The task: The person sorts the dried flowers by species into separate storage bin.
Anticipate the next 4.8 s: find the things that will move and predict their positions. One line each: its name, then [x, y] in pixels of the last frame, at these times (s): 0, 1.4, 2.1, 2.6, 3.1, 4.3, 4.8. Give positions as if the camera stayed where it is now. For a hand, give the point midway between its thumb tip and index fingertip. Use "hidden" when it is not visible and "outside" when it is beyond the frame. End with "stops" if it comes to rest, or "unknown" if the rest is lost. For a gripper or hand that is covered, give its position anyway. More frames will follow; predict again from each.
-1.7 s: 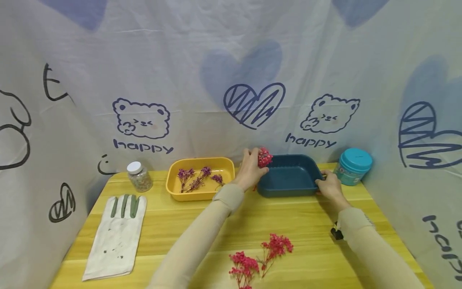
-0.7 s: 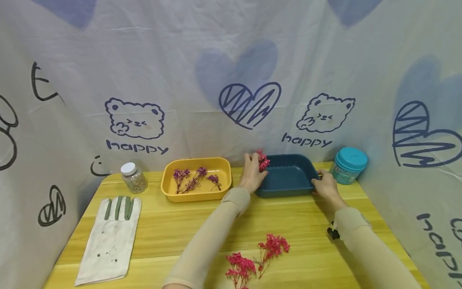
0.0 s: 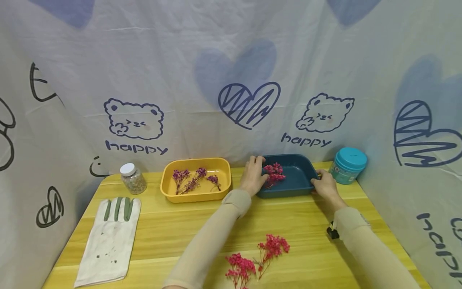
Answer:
red dried flower sprig: [273, 249] [273, 249] [273, 249] [281, 248] [280, 248] [284, 210] [287, 189]
left hand: [264, 166] [277, 222] [278, 243] [274, 245] [269, 247] [277, 207] [279, 188]

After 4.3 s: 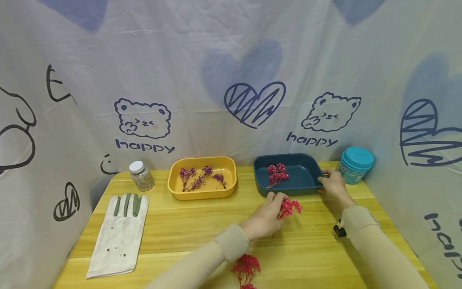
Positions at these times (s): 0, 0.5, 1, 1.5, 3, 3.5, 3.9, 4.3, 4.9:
red dried flower sprig: [289, 208] [292, 188] [294, 170] [297, 165] [296, 181] stops
left hand: [282, 206] [284, 187] [286, 169] [287, 164] [282, 163] [269, 177] [265, 203] [260, 227] [253, 261]

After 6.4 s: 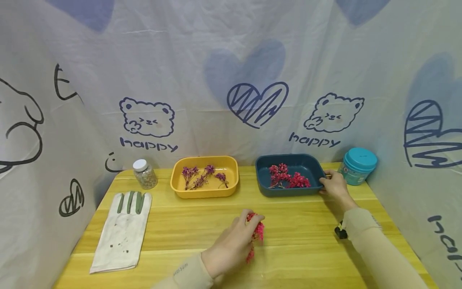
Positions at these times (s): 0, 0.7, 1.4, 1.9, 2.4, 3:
red dried flower sprig: [255, 234] [259, 198] [269, 166] [274, 157] [282, 163] [287, 167]
left hand: [254, 225] [258, 193] [268, 162] [275, 154] [280, 158] [285, 163]

